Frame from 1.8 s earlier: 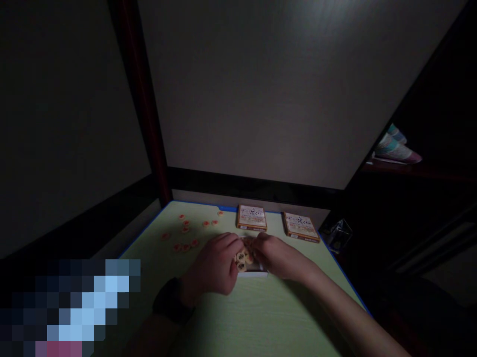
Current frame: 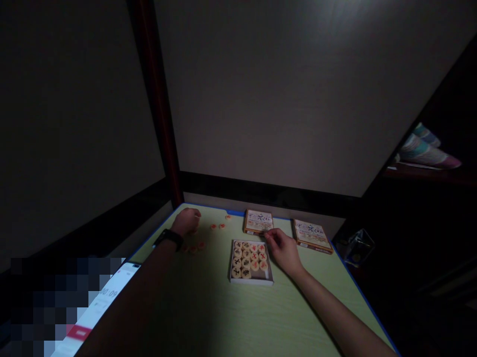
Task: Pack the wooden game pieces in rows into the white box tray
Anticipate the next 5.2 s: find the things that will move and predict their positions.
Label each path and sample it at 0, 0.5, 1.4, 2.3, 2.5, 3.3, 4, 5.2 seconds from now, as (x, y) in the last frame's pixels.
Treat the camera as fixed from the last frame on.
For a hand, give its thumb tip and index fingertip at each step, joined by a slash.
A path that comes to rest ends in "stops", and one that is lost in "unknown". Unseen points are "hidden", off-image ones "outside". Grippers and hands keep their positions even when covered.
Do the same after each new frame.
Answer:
left hand: (196, 219)/(200, 218) (214, 231)/(214, 231) (199, 246)/(189, 234) (182, 244)/(187, 237) (181, 245)/(188, 244) (199, 254)/(201, 254) (199, 244)/(199, 246) (194, 236)/(192, 245)
right hand: (267, 234)/(266, 238) (266, 235)/(266, 238) (267, 235)/(266, 238) (224, 228)/(216, 226) (207, 232)/(195, 230) (247, 243)/(246, 241) (264, 271)/(258, 283) (269, 270)/(262, 277)

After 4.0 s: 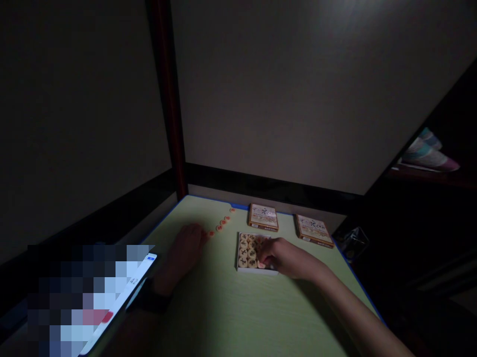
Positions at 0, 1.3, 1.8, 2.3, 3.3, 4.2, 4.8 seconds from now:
left hand: (205, 235)/(204, 237) (201, 227)/(198, 236) (198, 248)/(201, 240) (201, 249)/(203, 244) (203, 247)/(204, 242) (204, 246)/(204, 246) (204, 257)/(206, 251)
right hand: (270, 262)/(264, 273) (274, 261)/(267, 268) (279, 257)/(268, 265) (273, 250)/(268, 257) (251, 225)/(241, 222) (236, 220)/(226, 218) (234, 225)/(230, 230)

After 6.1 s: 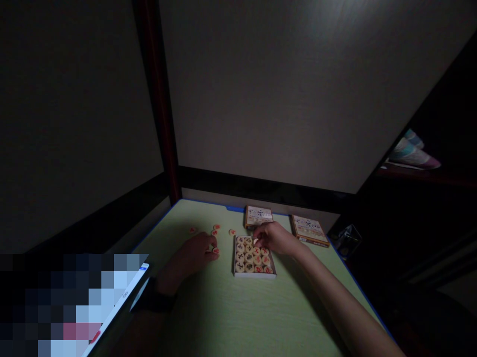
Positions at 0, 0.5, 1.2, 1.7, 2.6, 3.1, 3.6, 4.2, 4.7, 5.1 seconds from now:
round wooden game piece: (232, 232) (232, 232) (230, 230) (229, 230) (261, 240) hidden hidden hidden hidden hidden
round wooden game piece: (215, 252) (222, 252) (227, 252) (225, 252) (226, 249) (228, 245) (241, 243) (258, 246) (257, 246) hidden
left hand: (214, 254)/(215, 250) (220, 254)/(218, 256) (227, 258)/(228, 254) (227, 255)/(227, 255) (226, 251)/(225, 251) (227, 247)/(226, 247) (238, 248)/(239, 242) (235, 249)/(240, 242) stops
right hand: (260, 245)/(253, 245) (257, 241)/(252, 244) (228, 232)/(226, 231) (232, 230)/(227, 230) (266, 242)/(261, 244) (255, 240)/(250, 242) (239, 243)/(243, 235) (269, 249)/(253, 251) (266, 250)/(255, 249) (265, 250)/(255, 250)

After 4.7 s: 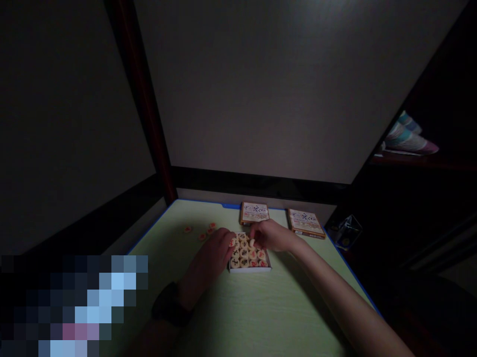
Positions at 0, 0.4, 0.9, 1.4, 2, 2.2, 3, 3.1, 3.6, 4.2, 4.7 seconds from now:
round wooden game piece: (213, 225) (213, 225) (213, 225) (213, 225) (213, 225) (213, 225) (213, 225) (213, 225) (213, 225) (259, 239) hidden
round wooden game piece: (211, 230) (211, 230) (211, 230) (211, 230) (211, 230) (211, 230) (211, 230) (211, 230) (211, 230) (236, 239) (252, 250)
left hand: (230, 246)/(237, 240) (230, 246)/(237, 241) (232, 245)/(240, 238) (239, 246)/(240, 237) (209, 237)/(207, 238) (206, 237)/(201, 232) (198, 242)/(194, 236) (200, 242)/(198, 235) (203, 238)/(202, 239) (233, 243)/(236, 240) (253, 255)/(255, 252)
right hand: (262, 245)/(251, 245) (261, 245)/(251, 246) (250, 244)/(247, 240) (252, 245)/(252, 241) (264, 245)/(260, 247) (264, 244)/(260, 247) (255, 234)/(251, 238) (248, 231)/(240, 235) (214, 226)/(210, 228) (264, 241)/(256, 243) (261, 252)/(255, 253)

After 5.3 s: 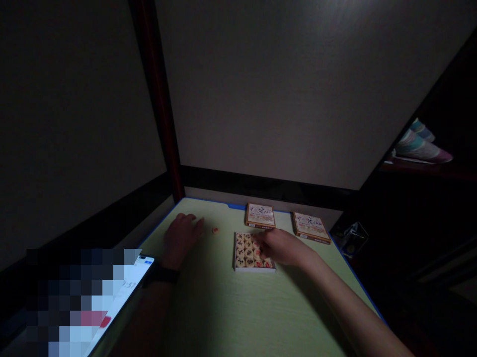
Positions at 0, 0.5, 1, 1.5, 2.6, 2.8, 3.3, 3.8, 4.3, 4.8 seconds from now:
round wooden game piece: (202, 233) (204, 233) (215, 231) (243, 236) hidden hidden hidden hidden hidden hidden
left hand: (202, 219)/(199, 221) (207, 232)/(206, 233) (217, 231)/(216, 234) (243, 238)/(243, 237) (264, 277)/(262, 263) (263, 276)/(260, 258) (253, 276)/(252, 237) (249, 277)/(249, 238) (247, 274)/(247, 237) (246, 271)/(247, 236)
right hand: (266, 254)/(263, 253) (266, 247)/(267, 248) (265, 245)/(269, 245) (248, 233)/(249, 228) (265, 265)/(265, 259) (272, 262)/(264, 259) (267, 249)/(257, 246) (266, 250)/(256, 246) (272, 246)/(260, 242) (267, 229)/(266, 215)

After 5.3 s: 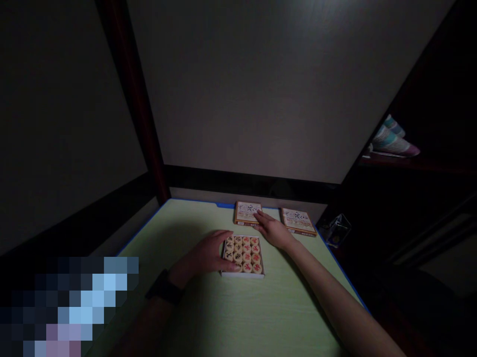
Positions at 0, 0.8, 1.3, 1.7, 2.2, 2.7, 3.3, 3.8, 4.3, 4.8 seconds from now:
printed cardboard box lid: (298, 221) (299, 223) (299, 224) (294, 222) (286, 219) (246, 250) (245, 254) stops
left hand: (236, 270)/(235, 234) (232, 286)/(232, 233) (228, 284)/(233, 235) (229, 285)/(232, 234) (233, 266)/(233, 227) (234, 240)/(237, 236) (237, 259)/(238, 238) (236, 271)/(239, 239) stops
right hand: (257, 224)/(253, 214) (295, 222)/(306, 217) (300, 223)/(308, 216) unknown

